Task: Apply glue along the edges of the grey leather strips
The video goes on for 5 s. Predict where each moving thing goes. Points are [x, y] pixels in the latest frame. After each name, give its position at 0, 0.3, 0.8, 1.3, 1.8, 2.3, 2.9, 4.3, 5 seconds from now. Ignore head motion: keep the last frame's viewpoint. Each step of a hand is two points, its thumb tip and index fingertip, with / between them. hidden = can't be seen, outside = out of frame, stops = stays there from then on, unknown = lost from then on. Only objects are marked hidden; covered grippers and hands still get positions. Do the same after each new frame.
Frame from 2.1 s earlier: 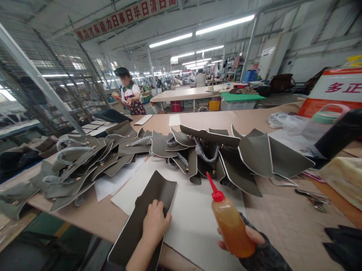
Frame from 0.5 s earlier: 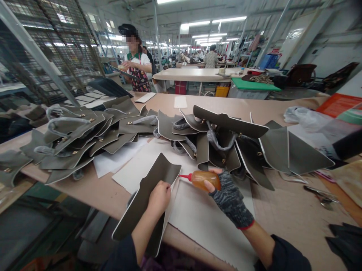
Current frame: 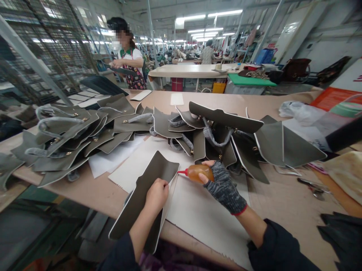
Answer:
amber glue bottle with red nozzle: [198, 174] [199, 175] [199, 183] [197, 197] [197, 210] [196, 223] [229, 196] [222, 201] [221, 202]
left hand: [166, 185]/[169, 188] [166, 185]/[169, 188] [166, 185]/[169, 188] [167, 186]/[169, 188] [167, 186]/[169, 188] [167, 186]/[169, 188] [169, 196]/[174, 187] [168, 191]/[177, 172] [156, 226]/[168, 209]
right hand: [202, 174]/[204, 165] [203, 175]/[205, 165] [203, 183]/[205, 171] [203, 196]/[204, 184] [203, 208]/[204, 195] [202, 220]/[202, 204] [234, 196]/[218, 195] [226, 192]/[213, 196] [225, 193]/[212, 197]

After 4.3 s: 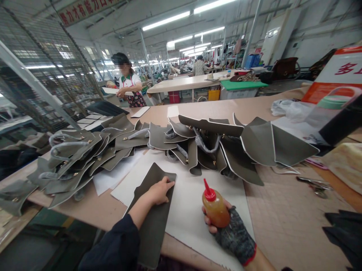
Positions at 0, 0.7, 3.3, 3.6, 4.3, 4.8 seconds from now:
amber glue bottle with red nozzle: [215, 208] [215, 209] hidden [213, 214] [205, 215] [204, 211]
grey leather panel with handle: [150, 211] [146, 219] hidden [117, 156] stops
grey leather panel with handle: [158, 138] [158, 138] [116, 148] [138, 223] [134, 236] [132, 239]
left hand: [166, 203]/[175, 183] [154, 239]/[167, 221] [101, 165]/[107, 162] [159, 232]/[159, 219] [154, 231]/[153, 218] [153, 231]/[153, 220]

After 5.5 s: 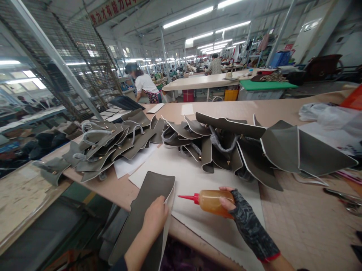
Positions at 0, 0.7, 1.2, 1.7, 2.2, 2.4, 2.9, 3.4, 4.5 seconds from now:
amber glue bottle with red nozzle: [214, 202] [211, 187] [206, 181] [205, 180] [207, 189] [208, 194] [211, 206] [215, 218] hidden
grey leather panel with handle: [144, 218] [162, 215] stops
left hand: [163, 205]/[166, 205] [176, 195]/[179, 195] [178, 194]/[181, 194] [178, 194]/[180, 194] [179, 193]/[181, 193] [179, 194]/[181, 194] [178, 198]/[180, 198] [179, 198]/[179, 201] [181, 199]/[183, 200]
right hand: [222, 197]/[223, 190] [214, 185]/[217, 177] [209, 181]/[211, 171] [209, 181]/[210, 170] [210, 188]/[212, 177] [212, 193]/[212, 181] [215, 204]/[215, 190] [219, 213]/[218, 200] unknown

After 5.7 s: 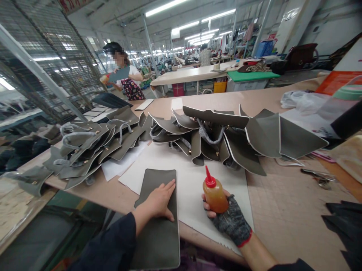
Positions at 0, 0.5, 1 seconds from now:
amber glue bottle with red nozzle: [215, 194] [223, 189] hidden
left hand: [170, 222]/[175, 184] [151, 203]/[145, 188] [146, 206]/[145, 201]
right hand: [219, 189]/[207, 192] [228, 189]/[217, 187] unknown

